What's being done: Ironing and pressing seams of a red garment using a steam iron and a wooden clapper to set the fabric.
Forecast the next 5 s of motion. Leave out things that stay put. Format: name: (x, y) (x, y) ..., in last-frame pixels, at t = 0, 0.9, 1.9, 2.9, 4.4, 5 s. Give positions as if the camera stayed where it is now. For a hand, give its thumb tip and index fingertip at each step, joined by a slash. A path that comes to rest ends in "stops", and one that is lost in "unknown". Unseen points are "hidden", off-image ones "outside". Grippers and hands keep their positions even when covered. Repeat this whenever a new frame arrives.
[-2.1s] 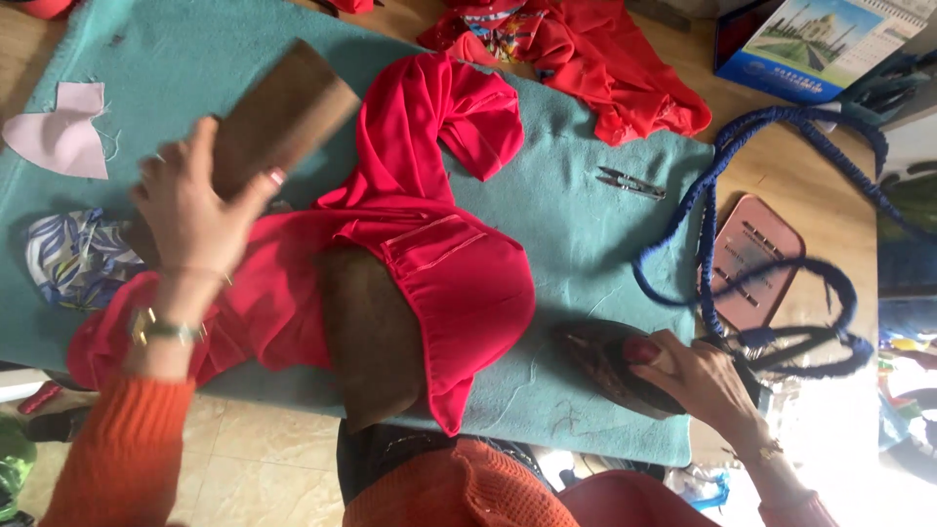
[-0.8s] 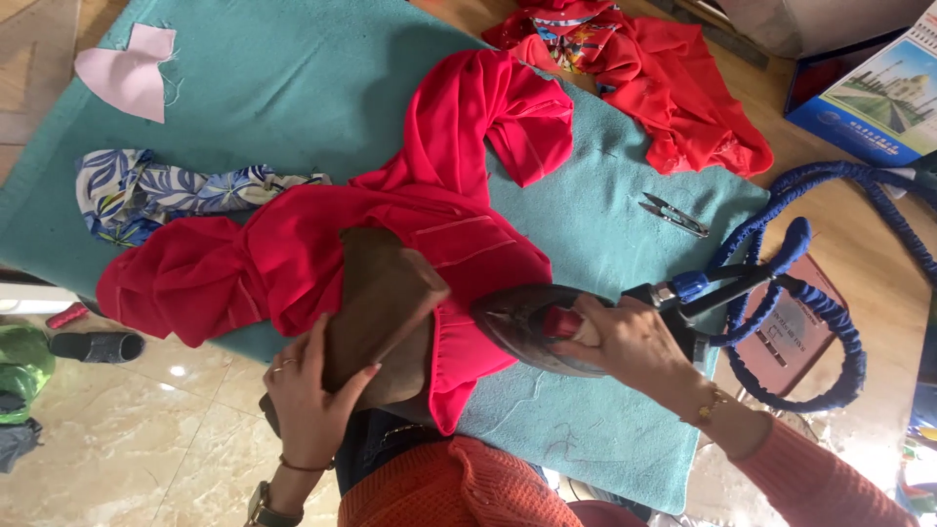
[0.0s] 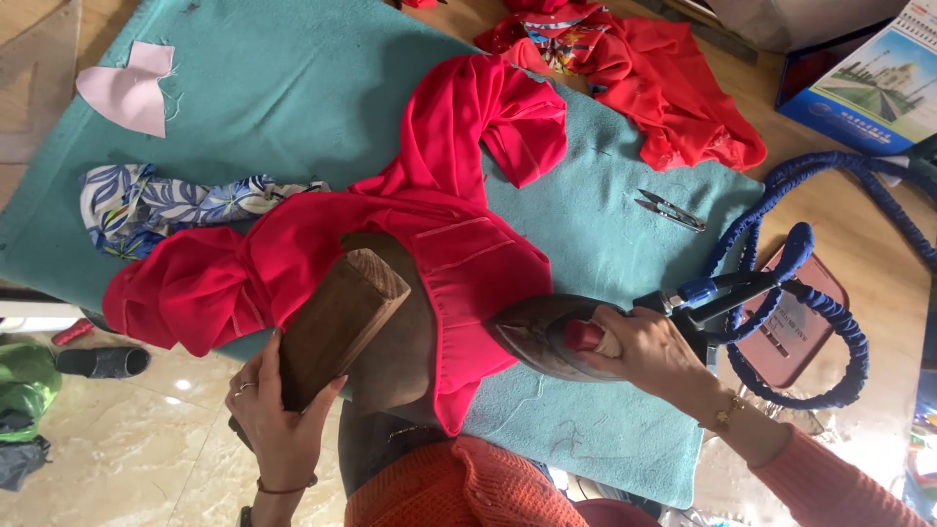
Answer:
wooden clapper block: (328, 340) (302, 355) (286, 362) (342, 332) (451, 257) (249, 115)
steam iron with blue hose: (591, 338) (520, 313) (486, 312) (609, 340) (668, 397) (668, 397)
left hand: (341, 382)/(279, 335) (318, 405)/(245, 364) (306, 408)/(230, 372) (352, 376)/(291, 326) (475, 284)/(458, 217) (281, 126)/(236, 83)
right hand: (577, 358)/(597, 332) (494, 323)/(525, 287) (454, 340)/(477, 298) (595, 350)/(613, 324) (556, 393)/(584, 353) (493, 413)/(517, 380)

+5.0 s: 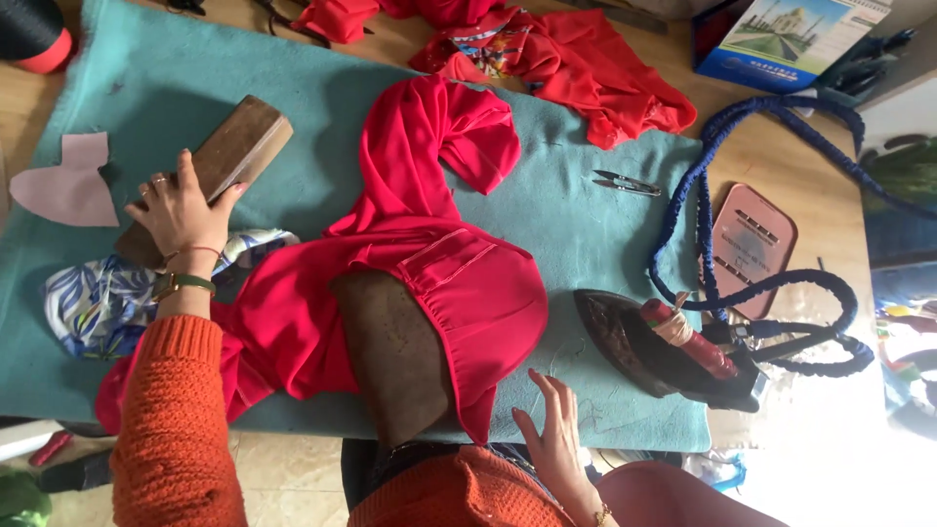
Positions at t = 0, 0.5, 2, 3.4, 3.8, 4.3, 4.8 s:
steam iron with blue hose: (671, 351) (671, 351) (671, 351) (671, 351) (671, 351) (666, 346) (639, 317)
crimson red garment: (403, 246) (403, 246) (398, 243) (416, 266) (410, 260) stops
brown pressing cushion: (395, 351) (395, 351) (346, 368) (377, 372) stops
left hand: (240, 185)/(184, 153) (368, 260)/(363, 242) (323, 408)/(340, 377) (383, 367)/(321, 341) (455, 373)/(430, 314) (451, 366)/(431, 312) (449, 365)/(423, 311)
right hand: (517, 410)/(531, 374) (427, 459)/(420, 460) (559, 363)/(556, 329) (541, 278)/(529, 263) (529, 313)/(522, 271) (640, 318)/(668, 276) (636, 292)/(637, 274)

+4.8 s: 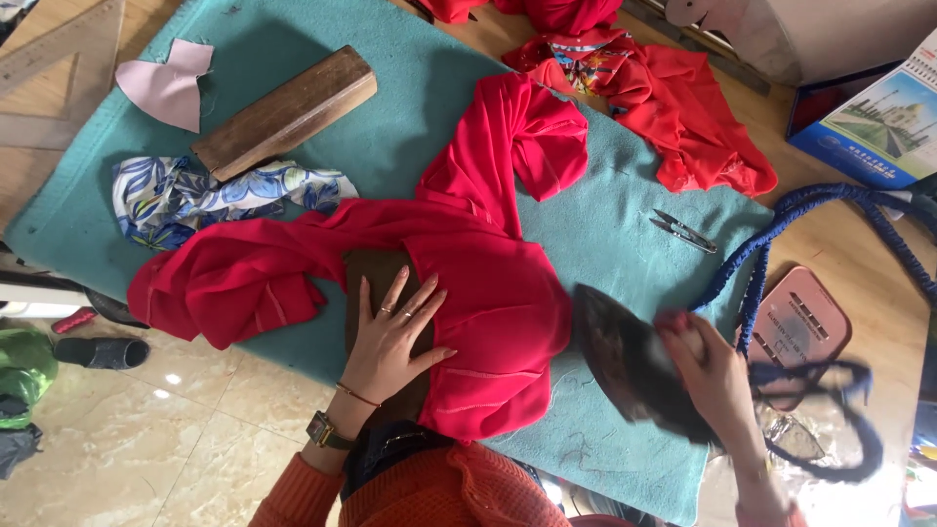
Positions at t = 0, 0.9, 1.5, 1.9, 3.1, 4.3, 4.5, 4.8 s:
steam iron with blue hose: (659, 366) (529, 322) (541, 333) (493, 295) (468, 301) (457, 330) (457, 332) (460, 340)
left hand: (456, 352)/(448, 292) (421, 308)/(424, 272) (424, 251)/(409, 254) (402, 285)/(392, 285) (430, 437)/(435, 424) (433, 428)/(436, 430) (417, 434)/(422, 438) (416, 431)/(421, 437)
right hand: (664, 339)/(671, 321) (501, 341)/(516, 302) (514, 353)/(531, 317) (463, 313)/(485, 270) (428, 320)/(461, 279) (422, 320)/(448, 279) (423, 315)/(445, 277) (429, 327)/(459, 299)

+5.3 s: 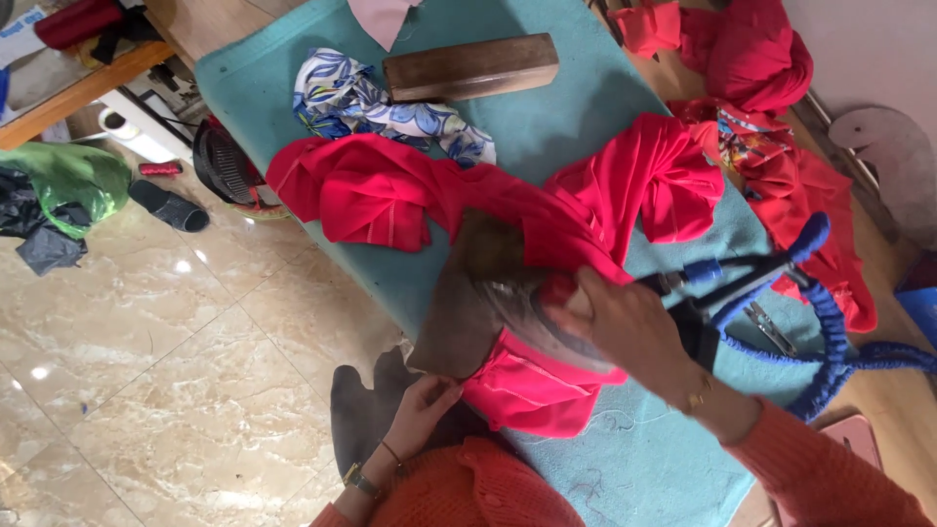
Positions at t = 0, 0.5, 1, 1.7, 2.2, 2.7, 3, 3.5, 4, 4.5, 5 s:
wooden clapper block: (471, 67) (471, 67) (471, 67) (471, 67) (471, 67) (471, 67) (471, 67) (471, 67) (471, 67) (484, 53) (593, 297)
steam iron with blue hose: (583, 315) (580, 308) (634, 322) (582, 297) (647, 348) (674, 450) (681, 451) (631, 335) (629, 337) (687, 417) (721, 466)
left hand: (459, 389)/(459, 392) (459, 387)/(456, 393) (459, 385)/(460, 390) (461, 385)/(460, 385) (447, 387)/(449, 381) (532, 285)/(554, 245) (523, 245)/(533, 224) (531, 225)/(522, 223) (491, 105)/(494, 60) (488, 83)/(483, 25) (575, 326)/(614, 276)
right hand: (550, 317)/(587, 290) (538, 305)/(573, 279) (614, 323)/(644, 301) (558, 288)/(567, 278) (623, 352)/(647, 331) (660, 449)/(681, 435) (677, 439)/(697, 422) (597, 331)/(630, 310) (595, 336)/(629, 320) (684, 397)/(707, 399) (731, 432)/(745, 445)

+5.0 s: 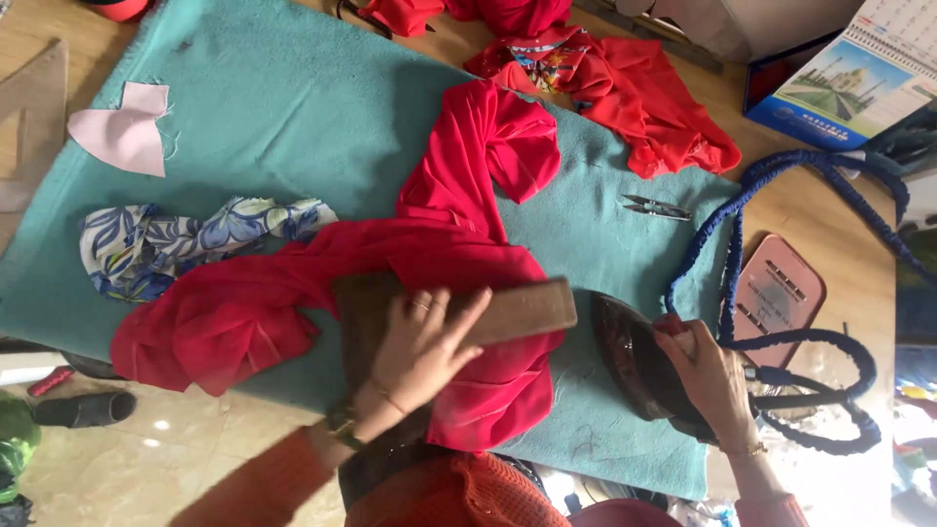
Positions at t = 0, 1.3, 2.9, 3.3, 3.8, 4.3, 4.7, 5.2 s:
wooden clapper block: (468, 321) (271, 119) (270, 129) stops
crimson red garment: (432, 256) (432, 256) (479, 279) (429, 262) (413, 264) (452, 269) (437, 276) (436, 268)
brown pressing cushion: (381, 348) (381, 348) (560, 439) (489, 362) (435, 405) (530, 370) (491, 414) (469, 422)
left hand: (477, 345)/(480, 286) (295, 133)/(261, 89) (353, 355)/(336, 317) (327, 327)/(329, 307) (341, 306)/(340, 303) (407, 360)/(422, 361) (418, 284)/(418, 256) (365, 283)/(373, 262)
right hand: (661, 341)/(680, 343) (443, 477)/(423, 458) (617, 497)/(611, 484) (559, 399)/(542, 388) (524, 439)/(490, 401) (612, 421)/(607, 354) (564, 458)/(557, 405) (549, 460)/(521, 417)

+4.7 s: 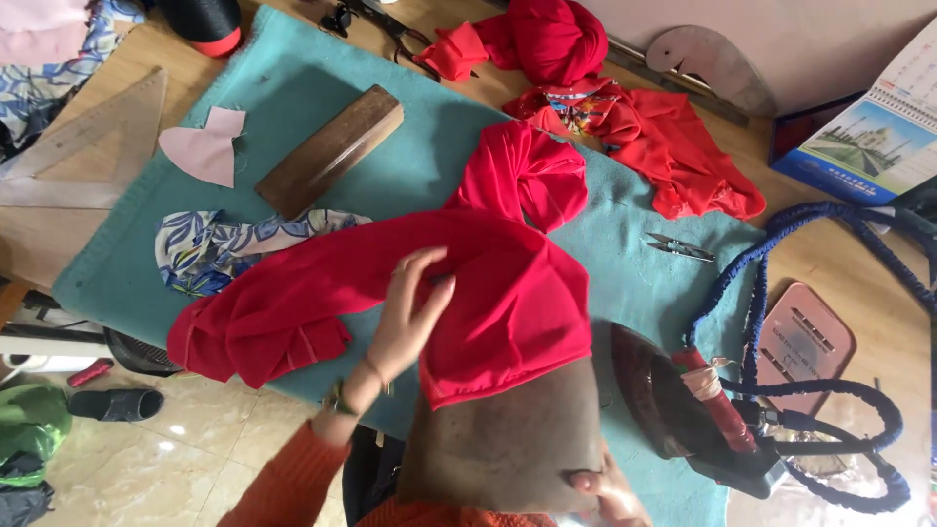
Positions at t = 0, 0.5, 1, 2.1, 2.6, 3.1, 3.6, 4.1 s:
steam iron with blue hose: (697, 411) (697, 411) (697, 411) (697, 411) (697, 411) (683, 397) (627, 313) (583, 320)
crimson red garment: (468, 278) (467, 274) (482, 250) (464, 260) (457, 253) stops
brown pressing cushion: (505, 432) (484, 436) (461, 363) (419, 341) (404, 333) stops
left hand: (449, 287)/(451, 264) (401, 285)/(409, 269) (417, 375)/(436, 365) (399, 334)/(372, 308) (492, 374)/(480, 317) (510, 373)/(496, 321) (496, 368)/(478, 324) (491, 373)/(472, 322)
right hand: (575, 480)/(572, 430) (560, 479)/(534, 438) (482, 474)/(489, 415) (579, 320)/(569, 299) (564, 319)/(551, 292) (680, 378)/(694, 342) (616, 303)/(616, 273) (579, 347)/(566, 307)

